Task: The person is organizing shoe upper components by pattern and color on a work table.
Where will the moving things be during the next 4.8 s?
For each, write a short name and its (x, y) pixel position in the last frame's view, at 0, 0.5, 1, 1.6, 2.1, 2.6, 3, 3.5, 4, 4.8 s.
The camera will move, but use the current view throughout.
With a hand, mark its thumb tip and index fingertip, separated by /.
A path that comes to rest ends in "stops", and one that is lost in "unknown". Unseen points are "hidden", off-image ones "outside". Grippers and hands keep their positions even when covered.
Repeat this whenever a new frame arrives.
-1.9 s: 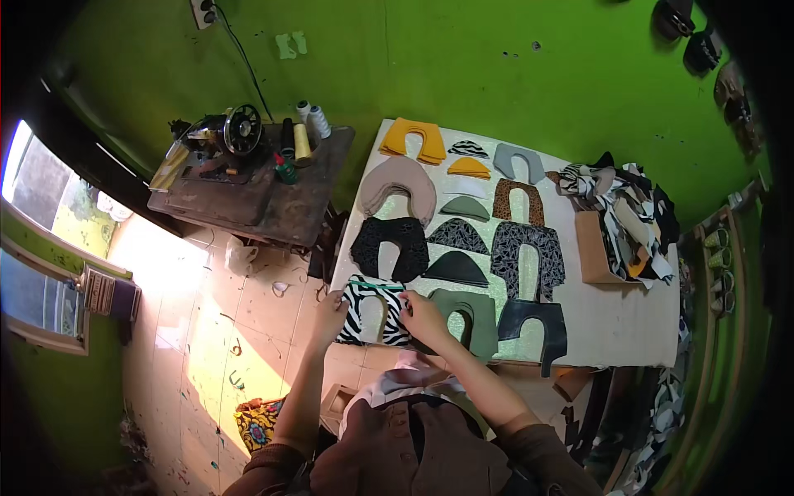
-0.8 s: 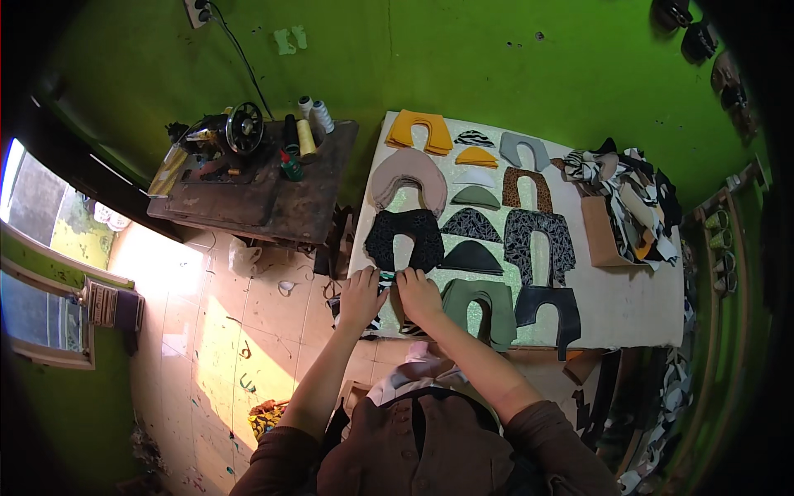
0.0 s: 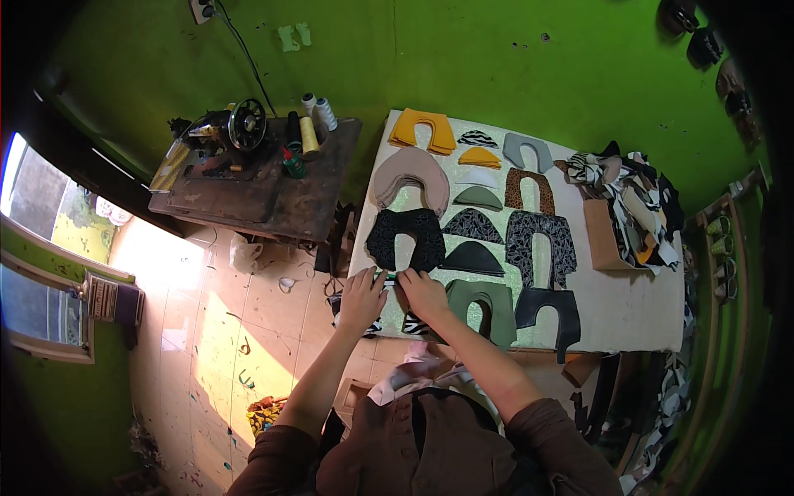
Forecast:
olive green shoe upper: hidden hidden hidden hidden (624, 237) (624, 237) (624, 237) (624, 237) (624, 237) (663, 238)
left hand: (386, 294)/(383, 270) (388, 303)/(385, 278) (383, 304)/(380, 280) (457, 309)/(458, 288) (572, 323)/(572, 307) (591, 313)/(590, 300) (607, 290)/(608, 277) (633, 244)/(633, 230) (626, 243)/(627, 230) (660, 253)/(654, 250)
right hand: (406, 291)/(403, 276) (397, 307)/(405, 276) (392, 315)/(409, 280) (468, 310)/(473, 294) (570, 324)/(574, 309) (593, 318)/(595, 307) (623, 301)/(622, 292) (636, 240)/(640, 222) (651, 231)/(647, 226) (684, 253)/(677, 244)

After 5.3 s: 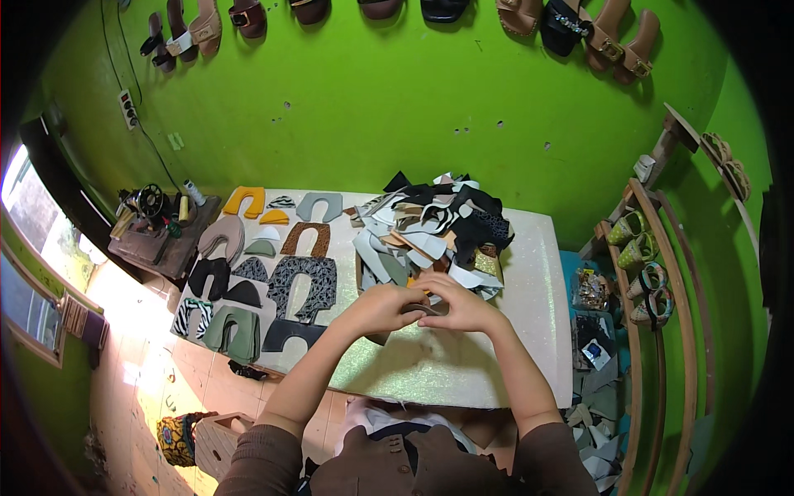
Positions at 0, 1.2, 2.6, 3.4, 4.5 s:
olive green shoe upper: (416, 310) (252, 329) (223, 324) (234, 323) (231, 319)
left hand: (419, 316)/(422, 302) (235, 320)/(246, 315) (224, 326)/(224, 319) (243, 327)/(243, 316) (250, 323)/(249, 305)
right hand: (420, 323)/(415, 291) (275, 331)/(267, 326) (252, 318)/(258, 315) (255, 333)/(259, 318) (263, 340)/(267, 328)

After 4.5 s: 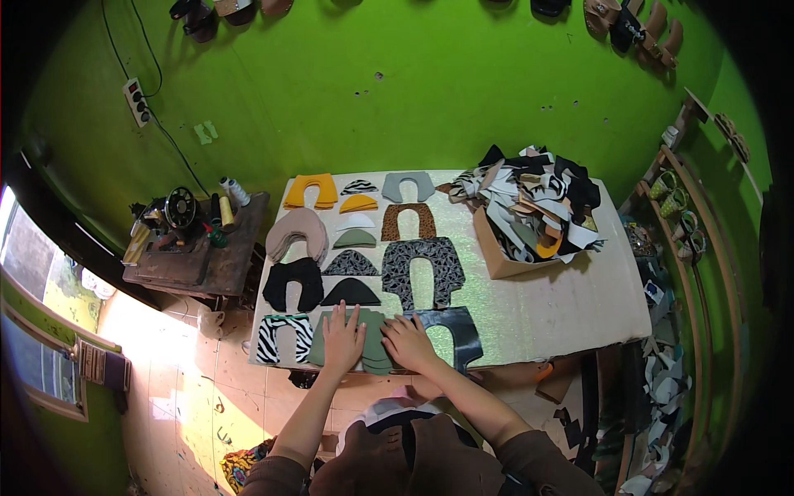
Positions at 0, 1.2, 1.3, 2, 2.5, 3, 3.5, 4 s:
zebra-print shoe upper: hidden (522, 213) (525, 215) (540, 236) (539, 220) (462, 205) (448, 219) (457, 223)
left hand: (364, 326)/(357, 306) (501, 222)/(495, 199) (503, 221)/(496, 197) (523, 231)/(522, 225) (528, 216)/(518, 214) (438, 218)/(442, 211) (434, 216)/(440, 211) (445, 218)/(452, 216)
right hand: (385, 342)/(384, 327) (535, 220)/(530, 217) (539, 220)/(534, 217) (560, 247)/(556, 234) (558, 204)/(548, 205) (502, 245)/(500, 247) (546, 242)/(542, 243) (507, 260)/(510, 254)

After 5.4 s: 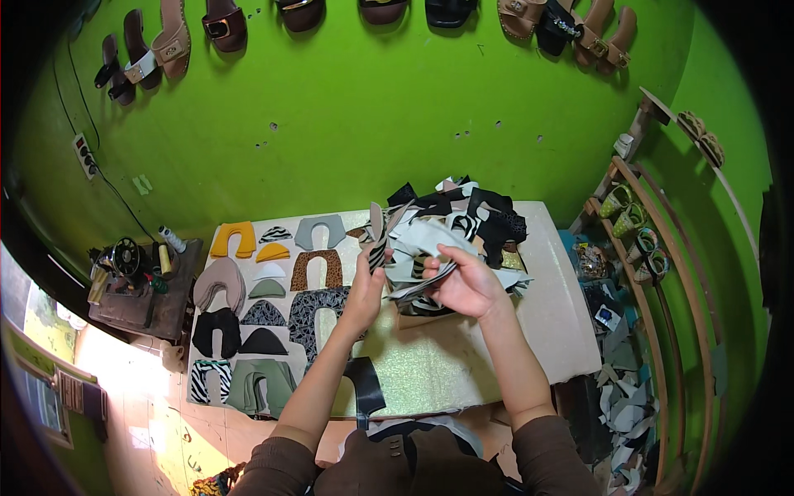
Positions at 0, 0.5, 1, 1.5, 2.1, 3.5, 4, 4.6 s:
zebra-print shoe upper: (376, 239) (423, 280) (424, 284) (428, 299) (437, 303) (441, 300) (432, 305) (370, 307)
left hand: (380, 265)/(376, 242) (428, 296)/(416, 262) (414, 285)/(411, 268) (419, 278)/(434, 274) (425, 281)/(434, 282) (446, 323)/(441, 281) (425, 315)/(426, 284) (357, 312)/(325, 286)
right hand: (443, 245)/(438, 249) (448, 239)/(437, 247) (443, 272)/(453, 231) (453, 280)/(445, 248) (469, 288)/(467, 271) (456, 308)/(452, 285) (440, 308)/(436, 294) (395, 318)/(379, 304)

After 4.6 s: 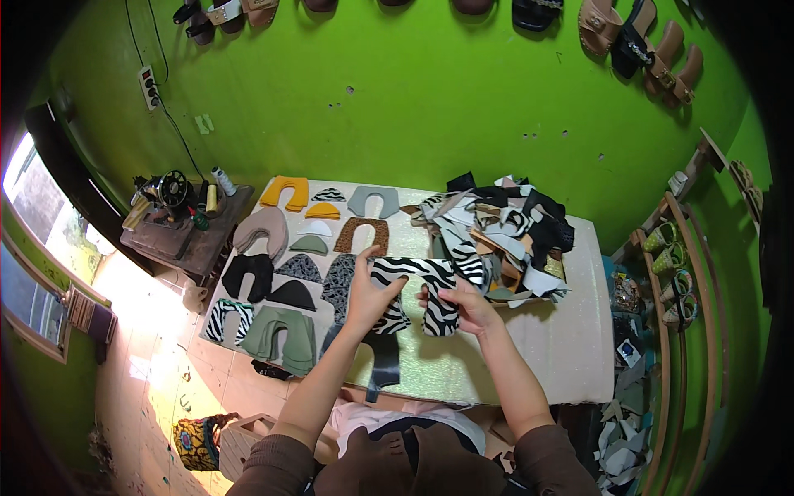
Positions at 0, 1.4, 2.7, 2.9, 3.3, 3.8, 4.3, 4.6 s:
zebra-print shoe upper: (414, 278) (231, 309) stops
left hand: (401, 279)/(375, 248) (223, 316)/(222, 312) (240, 332)/(224, 307) (241, 330)/(226, 308) (244, 329)/(239, 308) (239, 325)/(237, 307) (320, 337)/(327, 320) (397, 326)/(405, 310)
right hand: (438, 292)/(424, 277) (259, 321)/(269, 298) (256, 337)/(263, 312) (260, 333)/(268, 316) (242, 330)/(249, 309) (245, 323)/(246, 310) (337, 336)/(332, 327) (405, 328)/(402, 317)

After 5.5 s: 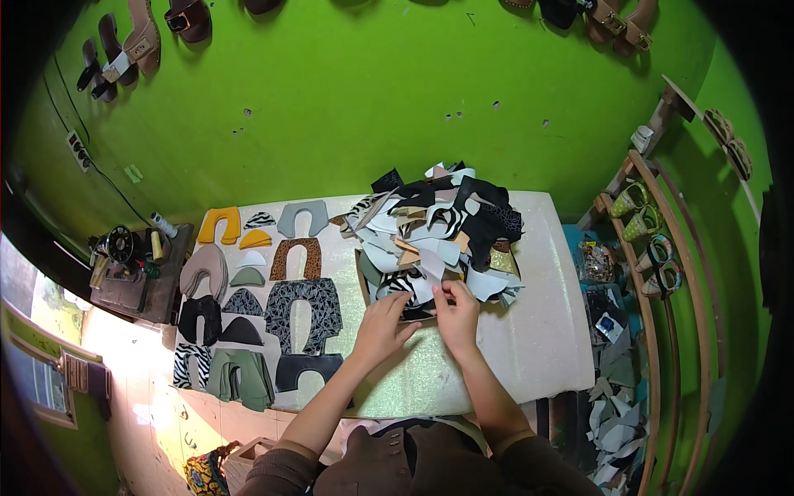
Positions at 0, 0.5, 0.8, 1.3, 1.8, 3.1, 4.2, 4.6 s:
zebra-print shoe upper: (398, 285) (408, 282) (414, 280) (418, 282) (377, 272) (343, 275) (380, 290) (371, 300)
grey shoe upper: hidden hidden hidden hidden hidden (466, 232) (390, 265) (330, 241)
left hand: (415, 323)/(410, 294) (414, 296)/(414, 270) (391, 277)/(397, 260) (409, 276)/(406, 252) (340, 268)/(346, 268) (338, 271)/(344, 268) (363, 255)/(362, 252) (295, 241)/(299, 240)
right hand: (438, 287)/(439, 288) (427, 276)/(428, 276) (440, 267)/(445, 235) (441, 251)/(444, 246) (415, 263)/(418, 260) (478, 217)/(476, 208) (405, 285)/(395, 268) (372, 260)/(362, 257)

